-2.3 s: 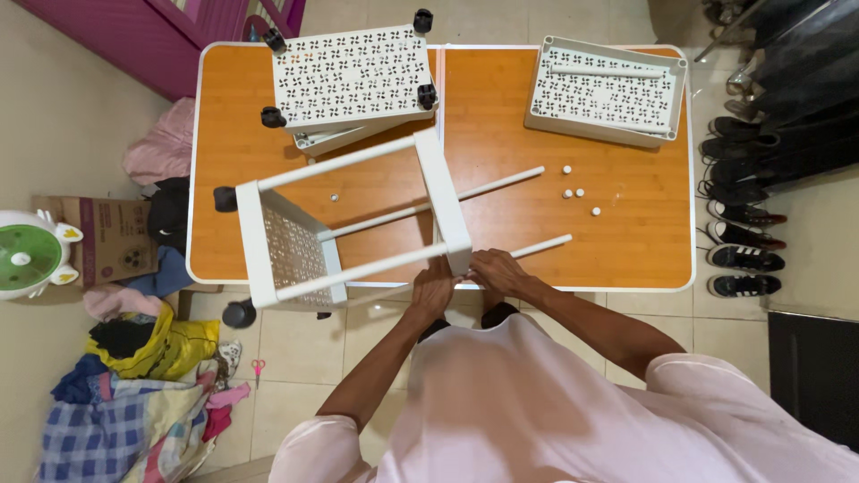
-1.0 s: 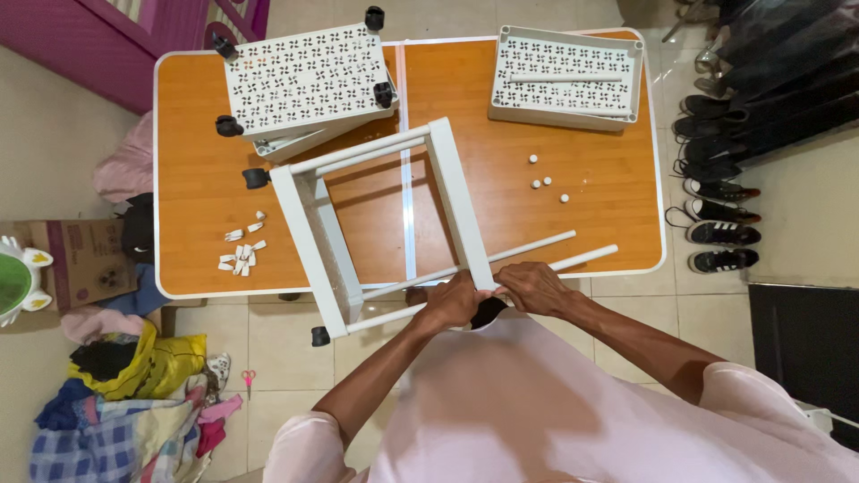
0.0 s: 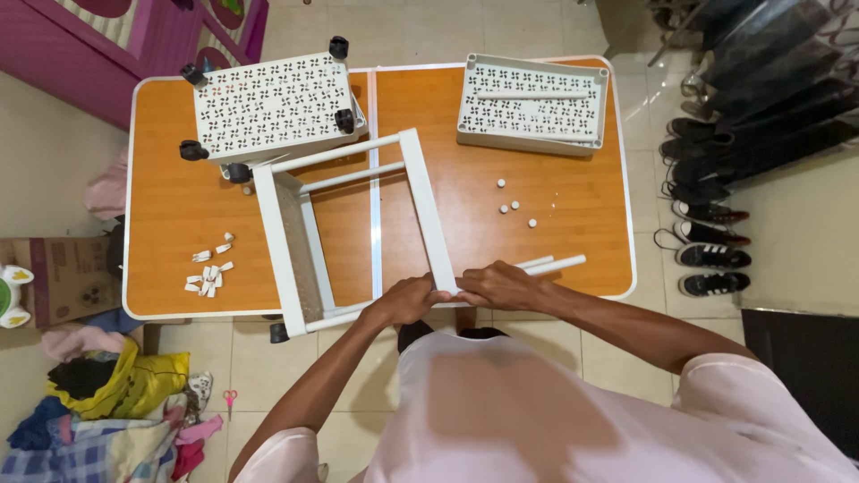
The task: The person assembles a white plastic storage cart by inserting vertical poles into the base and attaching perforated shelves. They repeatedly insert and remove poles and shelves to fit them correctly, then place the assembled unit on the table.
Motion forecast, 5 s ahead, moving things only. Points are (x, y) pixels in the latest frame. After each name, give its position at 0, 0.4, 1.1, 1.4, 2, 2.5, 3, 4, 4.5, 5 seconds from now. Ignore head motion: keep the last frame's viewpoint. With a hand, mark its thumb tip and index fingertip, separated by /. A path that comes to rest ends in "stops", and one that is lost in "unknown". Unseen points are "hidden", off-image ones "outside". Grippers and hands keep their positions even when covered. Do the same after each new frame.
white perforated shelf tray: (427, 212) (428, 211) (432, 204) (445, 212) (445, 212) (445, 212) (445, 212) (435, 220) (438, 225) (449, 221)
white plastic pole: (526, 272) (528, 269) (532, 239) (527, 185) (531, 116) (535, 127) stops
white plastic pole: (517, 266) (517, 266) (517, 266) (517, 266) (517, 266) (517, 266) (517, 266) (513, 276) (515, 290) (544, 287)
left hand: (450, 293)/(443, 281) (449, 293)/(440, 286) (460, 233)/(445, 224) (487, 181)/(479, 168) (475, 111)/(471, 111) (485, 131)/(482, 123) (499, 117)/(492, 104) (442, 306)/(432, 287) (445, 313)/(438, 297) (467, 316)/(451, 298)
right hand: (462, 296)/(452, 283) (464, 296)/(454, 283) (488, 245)/(475, 232) (487, 189)/(478, 170) (581, 118)/(573, 112) (581, 124)/(580, 123) (580, 125)/(584, 108) (467, 299)/(465, 290) (467, 310)/(456, 293) (476, 312)/(482, 304)

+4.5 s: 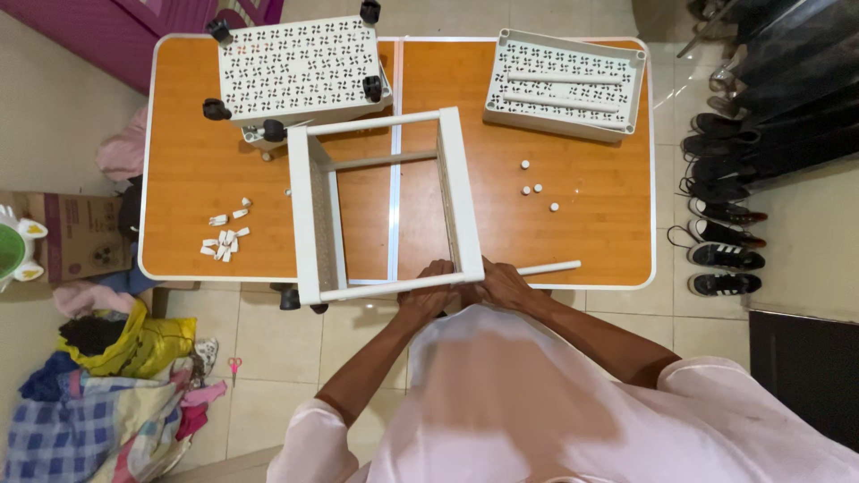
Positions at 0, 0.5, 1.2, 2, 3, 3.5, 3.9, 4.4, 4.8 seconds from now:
white cart base with black caster wheels: (313, 215) (309, 209) (295, 197) (300, 178) (295, 174) stops
white perforated shelf tray: (459, 196) (473, 189) (476, 160) (474, 145) (464, 131) (472, 158) stops
white plastic pole: (529, 271) (562, 267) (588, 208) (589, 177) (600, 173) (557, 141) (588, 80) (576, 97) (566, 104)
left hand: (457, 287)/(451, 270) (482, 289)/(466, 269) (493, 231)/(482, 220) (487, 195)/(474, 184) (495, 203)/(488, 158) (490, 141)/(491, 124) (518, 75)/(516, 61) (524, 89)/(518, 86) (526, 101)/(511, 98)
right hand: (479, 287)/(469, 269) (491, 286)/(496, 279) (503, 235)/(508, 220) (503, 200)/(501, 186) (525, 196)/(501, 174) (590, 162)/(576, 136) (669, 90)/(662, 89) (626, 97)/(628, 100) (606, 110)/(611, 111)

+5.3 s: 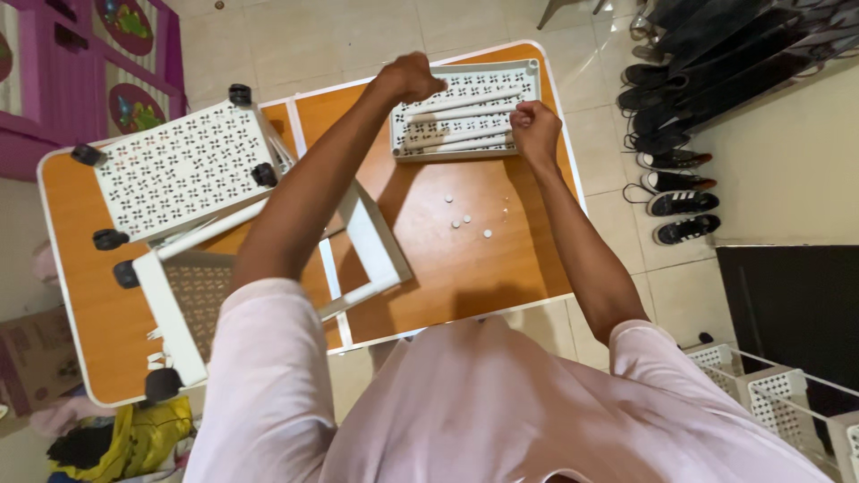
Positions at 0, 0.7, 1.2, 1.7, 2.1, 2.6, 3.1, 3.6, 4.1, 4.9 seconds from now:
white cart base with black caster wheels: (185, 306) (185, 306) (176, 310) (177, 320) (177, 320) (216, 300) (215, 301) (199, 329) (205, 347) (191, 329)
white perforated shelf tray: (373, 235) (373, 235) (364, 244) (370, 233) (384, 222) (402, 214) (400, 211) (393, 220) (402, 254) (385, 255)
left hand: (446, 87)/(420, 85) (311, 193)/(300, 162) (330, 203)/(316, 185) (319, 268)/(299, 226) (359, 340)/(358, 328) (400, 287)/(397, 277) (400, 296)/(399, 279) (409, 337)/(409, 323) (406, 366)/(415, 352) (388, 348)/(387, 336)
right hand: (517, 110)/(518, 106) (358, 172)/(356, 151) (337, 190)/(338, 164) (375, 191)/(367, 165) (418, 259)/(405, 250) (395, 304)/(389, 292) (410, 295)/(402, 295) (428, 323)/(423, 315) (429, 331)/(426, 324) (402, 316)/(402, 313)

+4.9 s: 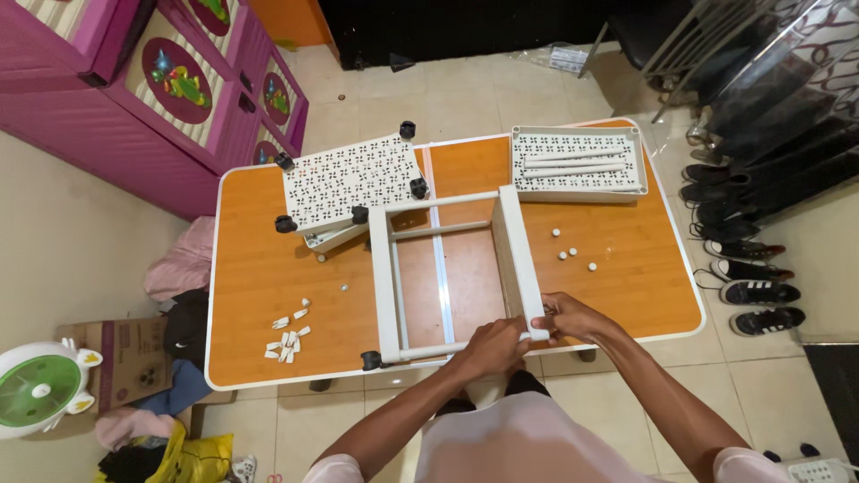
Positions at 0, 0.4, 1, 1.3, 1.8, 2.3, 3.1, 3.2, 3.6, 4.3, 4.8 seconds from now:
white cart base with black caster wheels: (388, 282) (387, 283) (405, 277) (403, 279) (390, 284) (384, 284) (389, 285) (390, 285) (384, 279) stops
white perforated shelf tray: (518, 266) (516, 254) (538, 245) (536, 246) (518, 256) (510, 253) (515, 249) (517, 247) (536, 248) (554, 227) (564, 205)
left hand: (528, 342)/(523, 334) (526, 331)/(520, 322) (539, 326)/(532, 319) (533, 322)/(522, 301) (524, 346)/(518, 330) (509, 334)/(502, 334) (516, 339)/(514, 331) (519, 335)/(519, 324) (569, 347)/(560, 360) (491, 214)/(465, 174) (485, 225)/(464, 218)
right hand: (530, 323)/(528, 322) (526, 313)/(522, 311) (535, 313)/(533, 313) (545, 323)/(531, 313) (526, 341)/(523, 324) (529, 335)/(519, 327) (535, 331)/(526, 327) (540, 329)/(529, 324) (555, 336)/(543, 325) (610, 279)/(601, 277) (640, 237)/(628, 226)

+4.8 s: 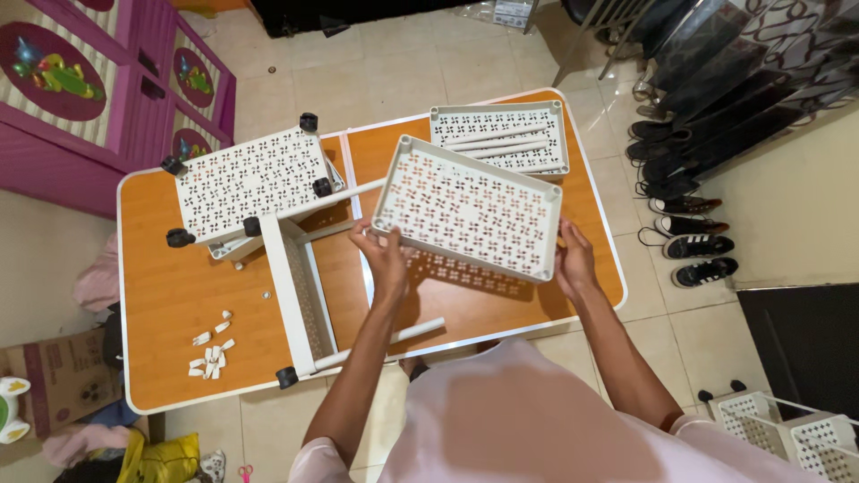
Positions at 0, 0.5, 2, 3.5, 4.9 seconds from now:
white cart base with black caster wheels: (297, 293) (297, 293) (297, 293) (293, 307) (316, 327)
white perforated shelf tray: (468, 208) (511, 149) (502, 130) (477, 148) (477, 148)
white plastic pole: (331, 199) (331, 199) (331, 199) (340, 206) (392, 208)
left hand: (395, 231)/(373, 224) (429, 186)/(420, 182) (455, 176)/(431, 151) (288, 247)/(267, 222) (307, 253)/(292, 228)
right hand: (563, 226)/(553, 214) (586, 160)/(590, 143) (571, 141)/(586, 127) (287, 240)/(269, 224) (308, 245)/(304, 233)

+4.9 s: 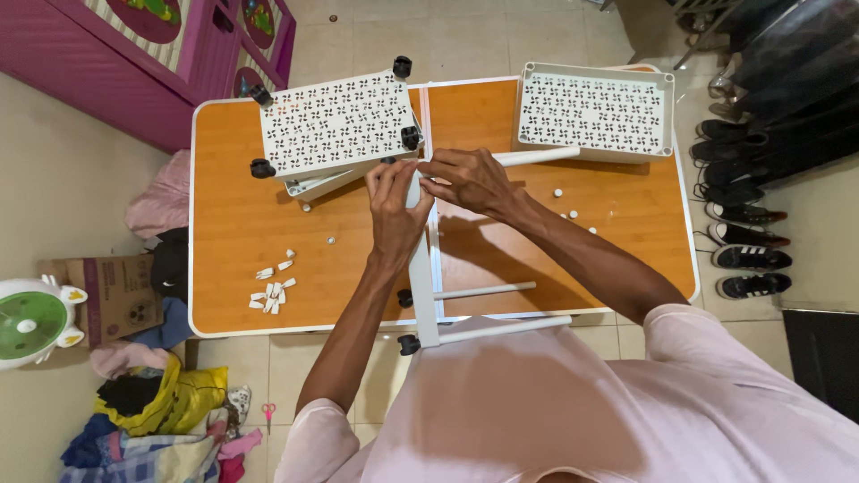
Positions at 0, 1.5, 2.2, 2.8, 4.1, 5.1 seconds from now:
white cart base with black caster wheels: (421, 266) (418, 246) (419, 239) (418, 234) (421, 221) (414, 211)
white plastic pole: (505, 160) (568, 149) (581, 144) hidden hidden hidden
white plastic pole: (503, 329) (503, 329) (503, 329) (495, 305) (511, 296) (521, 255)
left hand: (423, 191)/(417, 163) (423, 167)/(415, 147) (422, 179)/(408, 148) (434, 273)/(409, 273) (443, 269)/(414, 236) (485, 256)/(487, 246)
right hand: (424, 184)/(422, 171) (524, 148)/(516, 134) (540, 141)/(537, 129) (447, 304)/(445, 301) (446, 316)/(458, 309) (502, 264)/(500, 249)

